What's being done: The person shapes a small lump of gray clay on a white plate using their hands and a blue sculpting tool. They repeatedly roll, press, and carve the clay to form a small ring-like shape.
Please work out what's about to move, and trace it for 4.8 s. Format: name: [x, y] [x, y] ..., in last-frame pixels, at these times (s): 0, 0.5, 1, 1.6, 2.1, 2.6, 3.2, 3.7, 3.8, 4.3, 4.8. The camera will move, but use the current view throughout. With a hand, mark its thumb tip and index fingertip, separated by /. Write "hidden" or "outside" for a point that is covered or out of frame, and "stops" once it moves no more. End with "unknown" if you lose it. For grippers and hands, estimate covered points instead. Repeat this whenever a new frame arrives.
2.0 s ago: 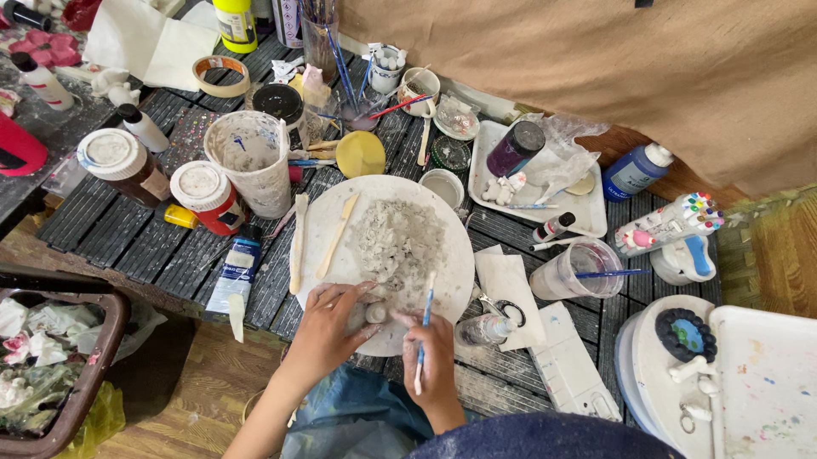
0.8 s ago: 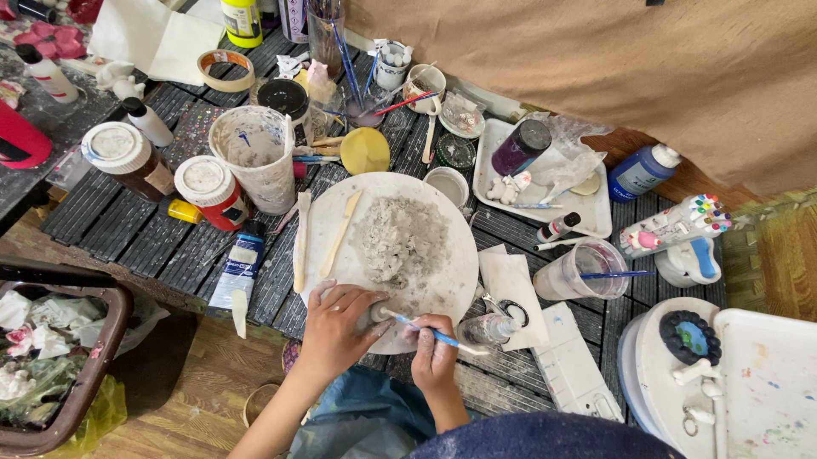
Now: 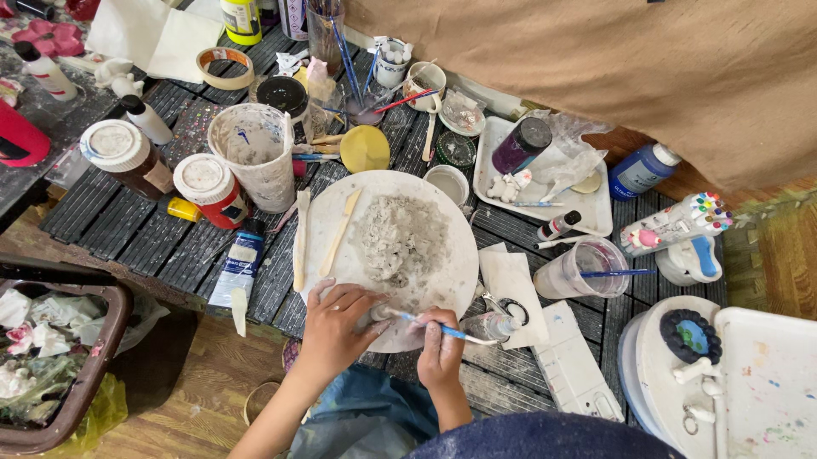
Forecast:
blue double-ended sculpting tool: [439, 326] [440, 327] [438, 325] [413, 329] [420, 351] [409, 331] [416, 334] [402, 357] [411, 352] [418, 342] [417, 352]
left hand: [384, 326]/[383, 297] [383, 328]/[383, 298] [387, 325]/[383, 298] [385, 327]/[372, 284] [382, 328]/[373, 284] [384, 328]/[369, 283] [385, 329]/[370, 282] [380, 330]/[369, 286] [383, 330]/[370, 282] [380, 328]/[369, 284] [366, 331]/[373, 289]
right hand: [429, 323]/[420, 322] [427, 320]/[418, 321] [426, 321]/[417, 322] [399, 323]/[403, 319] [409, 343]/[409, 344] [392, 329]/[396, 321] [399, 334]/[405, 323] [385, 357]/[392, 348] [391, 349]/[398, 340] [402, 337]/[402, 330] [400, 349]/[405, 340]

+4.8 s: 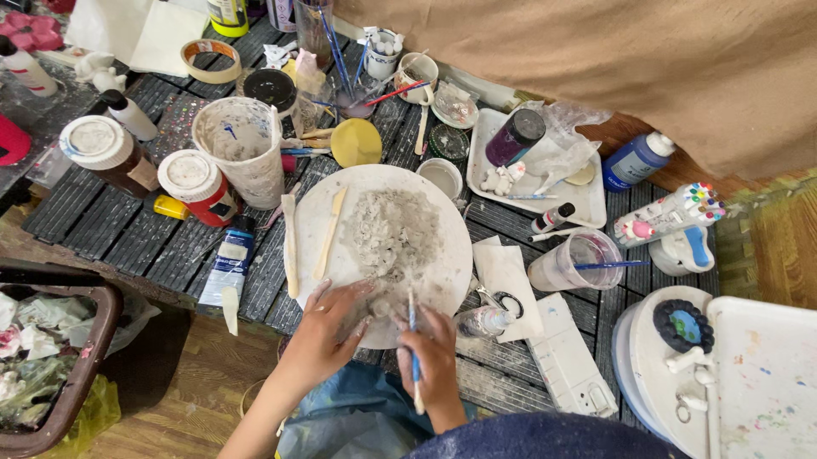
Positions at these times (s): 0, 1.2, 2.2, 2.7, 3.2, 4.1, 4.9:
blue double-ended sculpting tool: [414, 349] [403, 341] [440, 327] [423, 271] [416, 263] stops
small gray clay lump: hidden hidden hidden hidden [369, 310] [372, 335] [325, 320]
left hand: [362, 330]/[369, 287] [365, 333]/[368, 294] [378, 329]/[398, 275] [376, 330]/[394, 281] [386, 329]/[384, 260] [383, 344]/[390, 317] [333, 330]/[331, 305]
right hand: [397, 346]/[401, 337] [385, 343]/[392, 333] [429, 316]/[426, 306] [423, 284]/[430, 255] [420, 312]/[428, 288] [418, 328]/[420, 314] [407, 352]/[407, 341]

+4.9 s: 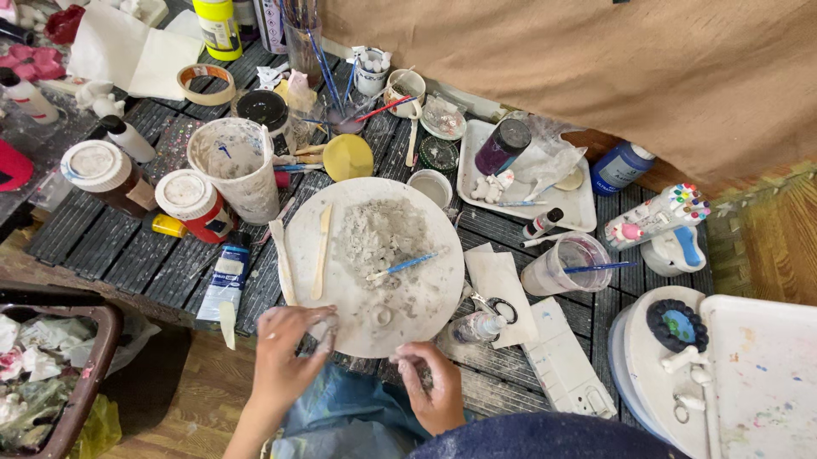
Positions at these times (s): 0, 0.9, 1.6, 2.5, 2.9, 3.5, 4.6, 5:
blue pointed sculpting tool: hidden hidden hidden hidden hidden [433, 344] [421, 357] [422, 357]
small clear spray bottle: [476, 328] [499, 349] [509, 370] stops
small gray clay lump: [322, 329] [343, 375] [336, 339] [331, 339] [331, 341] [336, 338] stops
left hand: [329, 339]/[327, 314] [359, 375]/[356, 357] [345, 347]/[342, 324] [340, 343]/[340, 322] [342, 346]/[340, 326] [354, 338]/[348, 321] stops
right hand: [403, 359]/[403, 349] [477, 344]/[502, 328] [540, 371]/[563, 357] [489, 258]/[479, 243] [606, 343]/[611, 323] [406, 331]/[409, 330] [397, 338]/[397, 334] [399, 337]/[400, 333]

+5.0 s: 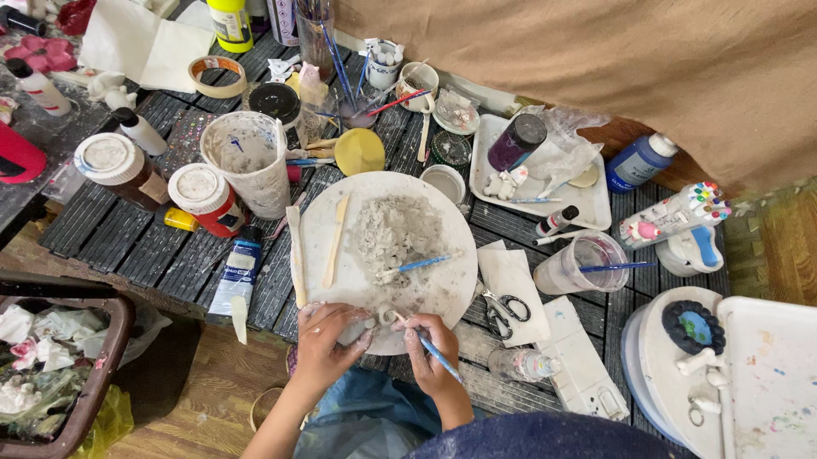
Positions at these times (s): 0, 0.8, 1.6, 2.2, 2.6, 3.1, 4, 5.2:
blue pointed sculpting tool: [434, 352] [435, 354] [437, 353] [435, 352] [436, 352] [445, 316] [436, 302] [436, 302]
small gray clay lump: [352, 331] [352, 331] [353, 331] [351, 332] [351, 331] [351, 331] [357, 331] [374, 334]
left hand: [369, 334]/[363, 316] [368, 334]/[363, 315] [369, 333]/[364, 315] [368, 334]/[362, 316] [368, 334]/[361, 315] [367, 334]/[361, 316] [375, 342]/[366, 303] [384, 351]/[390, 313]
right hand: [411, 331]/[412, 327] [408, 333]/[407, 328] [413, 331]/[412, 327] [407, 329]/[407, 326] [414, 333]/[413, 329] [443, 312]/[444, 277] [412, 335]/[421, 317] [403, 338]/[409, 318]

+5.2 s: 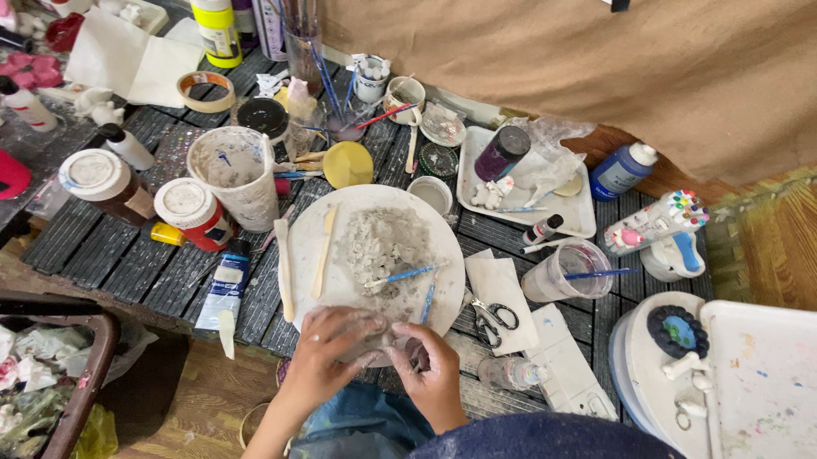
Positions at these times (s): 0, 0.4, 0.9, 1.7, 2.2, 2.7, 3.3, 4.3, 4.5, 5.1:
small clear spray bottle: [512, 372] [512, 372] [520, 376] [430, 377] [386, 350] [382, 350] [389, 349] [392, 387] [432, 387] [500, 385]
small gray clay lump: [361, 344] [374, 353] [360, 344] [330, 316] [331, 320] [330, 322] [321, 330] [344, 363] [340, 364] [343, 345]
left hand: [371, 362]/[377, 324] [383, 366]/[388, 339] [373, 352]/[371, 321] [348, 317]/[342, 298] [344, 323]/[343, 306] [346, 322]/[343, 304] [342, 332]/[334, 313] [374, 375]/[369, 351] [367, 364]/[369, 349] [358, 345]/[356, 311]
right hand: [391, 348]/[397, 328] [427, 362]/[441, 341] [497, 366]/[541, 356] [416, 368]/[444, 314] [387, 365]/[370, 320] [385, 368]/[367, 322] [380, 364]/[376, 319] [377, 382]/[389, 360] [411, 378]/[446, 362] [490, 371]/[529, 369]

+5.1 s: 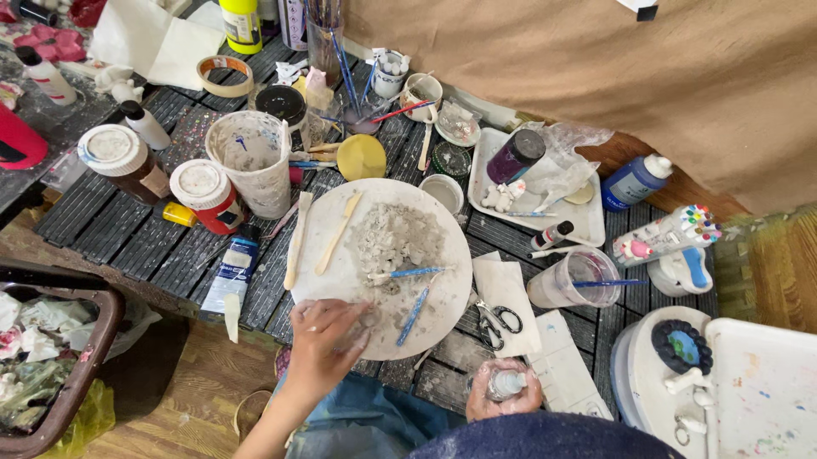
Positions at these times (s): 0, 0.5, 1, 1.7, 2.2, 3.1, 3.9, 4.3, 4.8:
right hand: [492, 370]/[532, 371] [492, 380]/[520, 377] [406, 370]/[414, 357] [380, 339]/[386, 312] [385, 337]/[385, 305] [395, 334]/[391, 307] [393, 340]/[383, 329] [395, 339]/[391, 318] [396, 331]/[379, 304]

